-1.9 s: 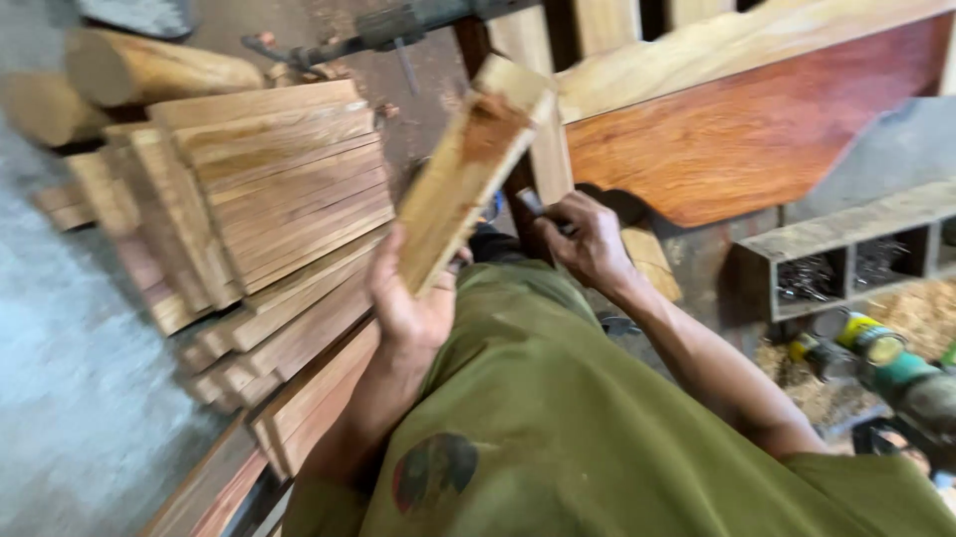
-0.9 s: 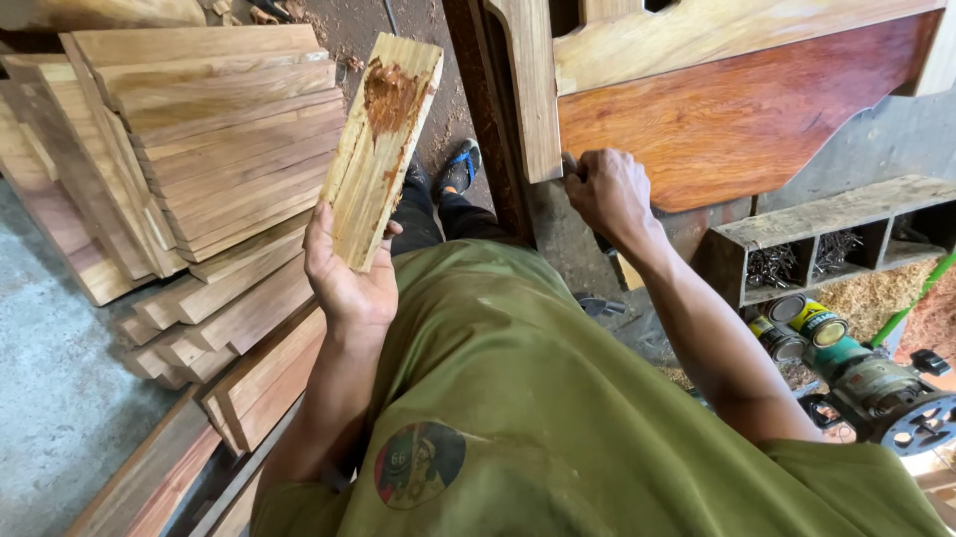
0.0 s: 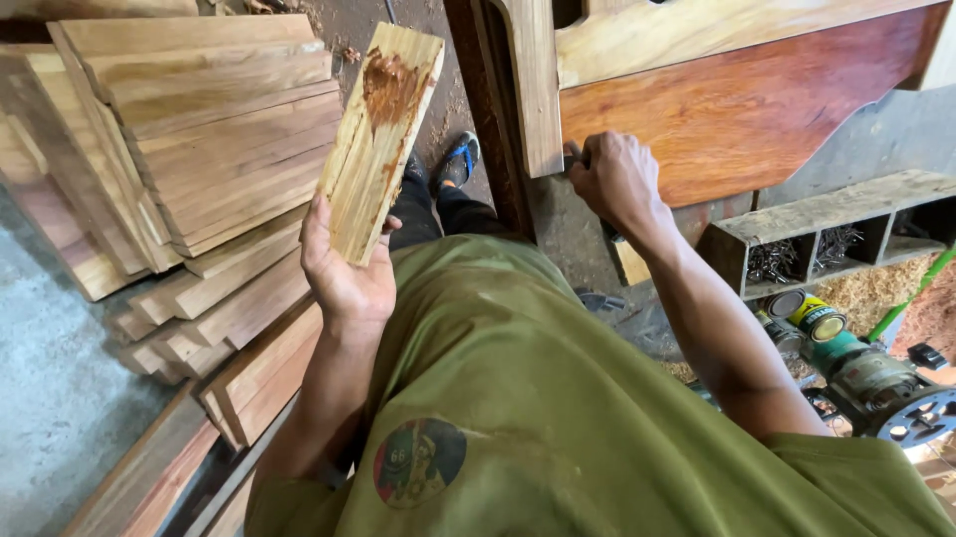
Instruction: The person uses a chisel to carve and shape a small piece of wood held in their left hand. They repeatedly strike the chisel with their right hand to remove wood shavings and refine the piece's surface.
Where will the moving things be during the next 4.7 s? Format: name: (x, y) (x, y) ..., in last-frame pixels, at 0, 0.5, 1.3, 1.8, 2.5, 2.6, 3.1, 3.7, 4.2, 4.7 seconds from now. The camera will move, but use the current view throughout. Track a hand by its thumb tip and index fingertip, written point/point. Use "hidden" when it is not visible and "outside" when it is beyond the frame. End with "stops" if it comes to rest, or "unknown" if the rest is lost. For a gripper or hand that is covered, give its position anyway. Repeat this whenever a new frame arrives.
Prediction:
small wooden board with brown putty: (378, 140) (380, 142) (375, 136) (376, 134) (492, 143) (504, 146) (495, 150) (474, 150) stops
chisel with dark handle: (592, 194) (594, 172) (596, 164) (596, 209) (545, 223) (553, 226) (576, 219) (632, 141) (614, 133) (620, 166)
left hand: (320, 192)/(336, 177) (322, 197)/(337, 182) (317, 194)/(333, 180) (319, 190)/(337, 173) (433, 180)/(446, 168) (440, 183)/(449, 178) (460, 191)/(455, 180) (437, 197)/(427, 190) stops
right hand: (579, 169)/(585, 169) (572, 153)/(581, 154) (567, 142)/(582, 155) (578, 186)/(583, 186) (515, 213)/(519, 205) (529, 219)/(534, 212) (571, 232)/(550, 206) (605, 123)/(603, 125) (586, 113)/(592, 120) (591, 153)/(596, 159)

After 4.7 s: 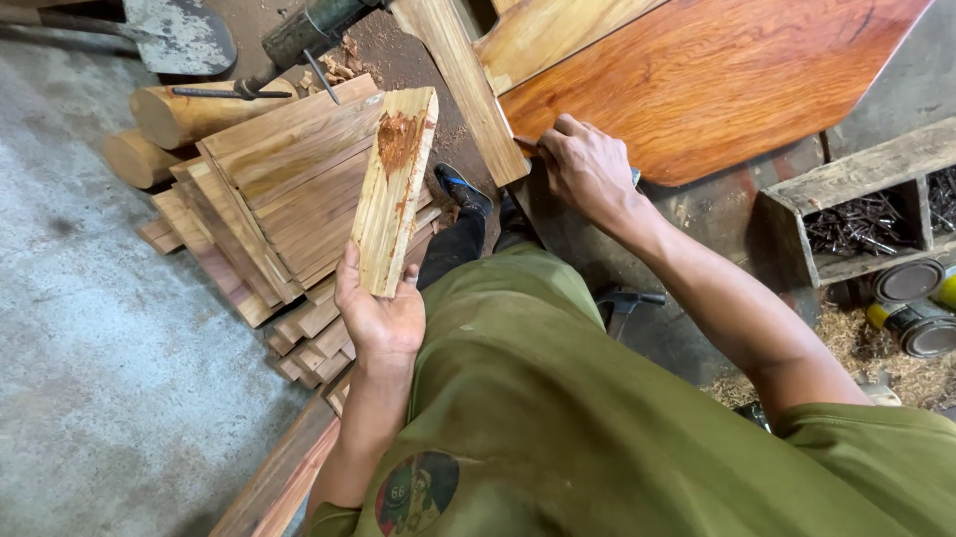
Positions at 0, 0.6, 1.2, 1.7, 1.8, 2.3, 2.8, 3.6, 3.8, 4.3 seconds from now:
small wooden board with brown putty: (393, 189) (396, 192) (426, 197) (406, 204) (408, 201) (398, 209) (400, 211) (394, 206) stops
chisel with dark handle: (578, 158) (584, 175) (572, 190) (576, 175) (581, 179) (591, 138) (591, 130) (564, 176) (559, 173) (568, 184)
left hand: (348, 241)/(364, 232) (349, 244)/(367, 234) (374, 237)/(399, 224) (354, 244)/(382, 234) (355, 243)/(383, 233) (348, 252)/(375, 238) (354, 257)/(375, 239) (345, 246)/(374, 235) stops
right hand: (541, 154)/(551, 157) (555, 178)/(560, 176) (560, 182)/(560, 175) (541, 164)/(551, 165) (549, 178)/(556, 174) (555, 158)/(553, 147) (540, 161)/(545, 145) (545, 180)/(553, 162) (542, 176)/(548, 161) (548, 187)/(554, 175)

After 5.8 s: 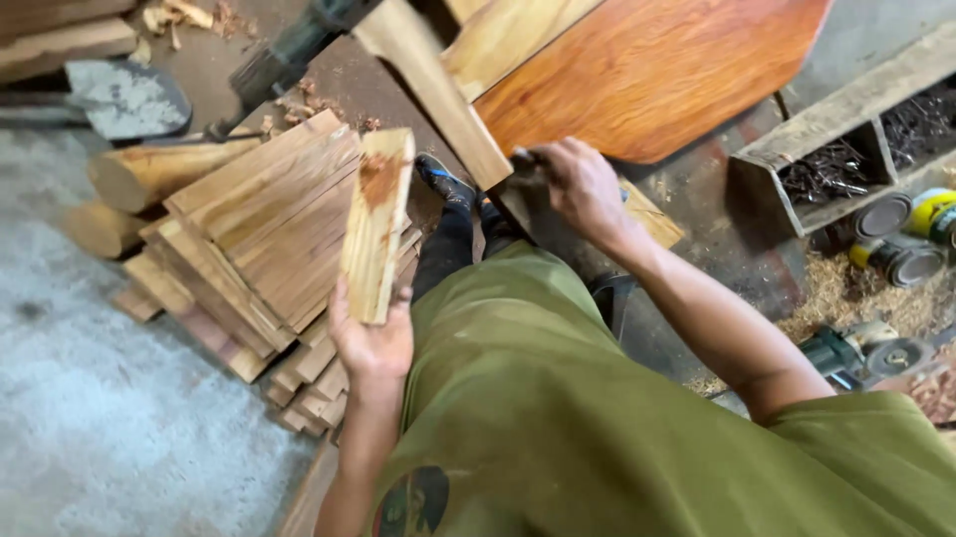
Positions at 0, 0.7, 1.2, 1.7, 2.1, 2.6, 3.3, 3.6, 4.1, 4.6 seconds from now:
small wooden board with brown putty: (375, 224) (380, 226) (375, 224) (363, 236) (376, 237) (358, 236) (409, 179) (428, 158) (453, 112) (438, 70)
chisel with dark handle: (560, 172) (558, 118) (556, 113) (596, 108) (539, 172) (546, 198) (456, 249) (480, 239) (483, 227) (472, 192)
left hand: (342, 274)/(362, 262) (345, 277)/(368, 262) (342, 276)/(363, 262) (330, 291)/(352, 273) (339, 289)/(362, 276) (323, 290)/(347, 274) (362, 225)/(383, 210) (373, 190)/(392, 185) (382, 136)/(400, 141) (368, 103)/(390, 107)
right hand: (539, 176)/(532, 155) (521, 151)/(515, 146) (527, 151)/(520, 151) (550, 133)/(537, 111) (517, 180)/(524, 168) (522, 192)/(527, 184) (415, 243)/(420, 234) (445, 235)/(452, 225) (445, 194)/(442, 206) (437, 186)/(448, 181)

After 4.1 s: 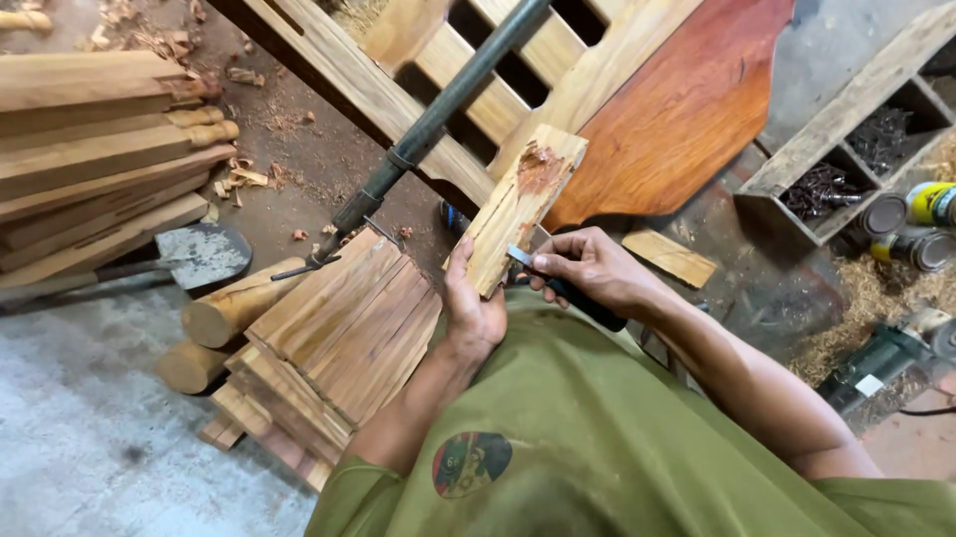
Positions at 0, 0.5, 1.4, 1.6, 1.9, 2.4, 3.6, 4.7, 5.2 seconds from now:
small wooden board with brown putty: (520, 209) (509, 182) (372, 306) (350, 301) (327, 288) (340, 291) (323, 270) (289, 106) (281, 104)
chisel with dark handle: (565, 288) (556, 261) (531, 200) (528, 193) (527, 199) (539, 213) (510, 230) (487, 224) (489, 215)
left hand: (470, 236)/(480, 238) (465, 215)/(476, 214) (359, 355)/(363, 345) (336, 349)/(337, 338) (314, 333)/(315, 323) (327, 342)/(328, 330) (304, 319)/(310, 304) (232, 138)/(254, 129) (225, 134)/(247, 125)
right hand: (530, 268)/(528, 278) (529, 262)/(536, 256) (511, 200)/(520, 194) (507, 194)/(514, 189) (503, 194)/(509, 190) (514, 212)/(522, 209) (496, 203)/(507, 203) (484, 196)/(490, 202) (483, 189)/(489, 197)

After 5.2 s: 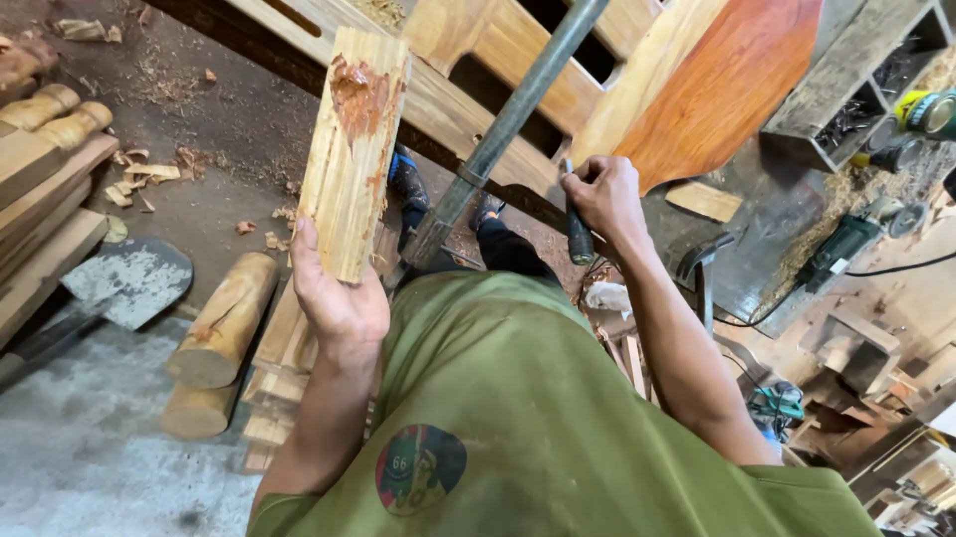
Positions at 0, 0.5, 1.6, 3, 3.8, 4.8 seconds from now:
small wooden board with brown putty: (353, 152) (349, 143) (355, 149) (484, 182) (438, 221) (466, 187)
chisel with dark handle: (574, 210) (570, 216) (620, 164) (623, 214) (613, 199) (561, 226)
left hand: (305, 215)/(308, 185) (301, 210)/(305, 180) (303, 212)/(307, 182) (446, 237)/(436, 208) (413, 284)/(401, 255) (425, 237)/(417, 213)
right hand: (562, 183)/(568, 190) (561, 189)/(565, 194) (583, 164)/(584, 166) (606, 208)/(616, 208) (598, 198)/(606, 200) (564, 198)/(571, 207)

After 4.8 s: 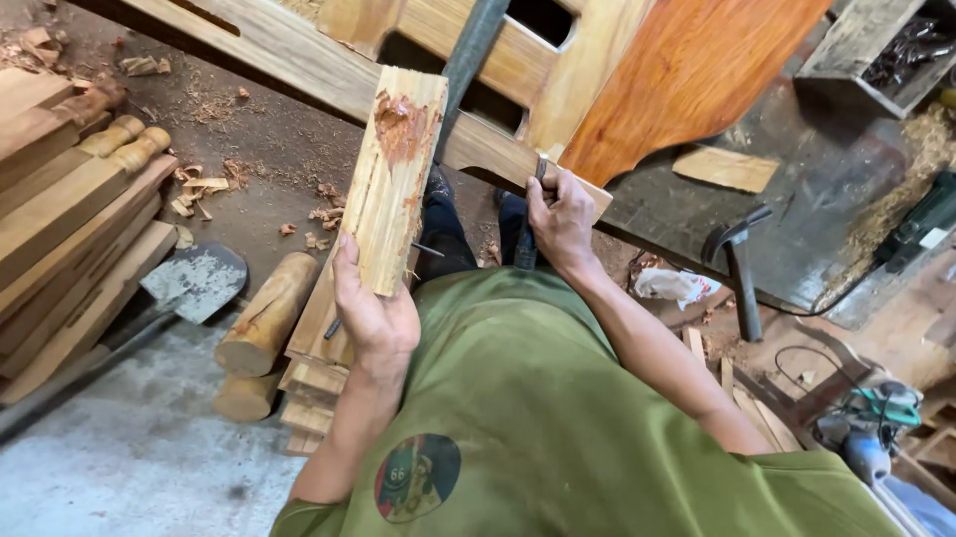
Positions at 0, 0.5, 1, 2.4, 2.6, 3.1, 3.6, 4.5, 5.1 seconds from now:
small wooden board with brown putty: (393, 178) (389, 158) (415, 155) (397, 126) (398, 121) (391, 119) (391, 103) (381, 111) (361, 123)
chisel with dark handle: (533, 212) (525, 216) (509, 258) (526, 217) (523, 211) (526, 213) (520, 212) (563, 208) (570, 180)
left hand: (344, 232)/(349, 208) (337, 208)/(348, 184) (362, 212)/(364, 224) (345, 178)/(350, 195) (357, 168)/(364, 184) (338, 174)/(351, 185) (346, 134)/(360, 162) (327, 151)/(343, 169) (305, 173)/(320, 184)
right hand: (534, 181)/(542, 191) (523, 184)/(533, 197) (492, 218)/(495, 213) (531, 185)/(536, 192) (528, 182)/(532, 192) (529, 183)/(532, 193) (524, 183)/(526, 195) (544, 183)/(553, 185) (559, 175)/(564, 182)

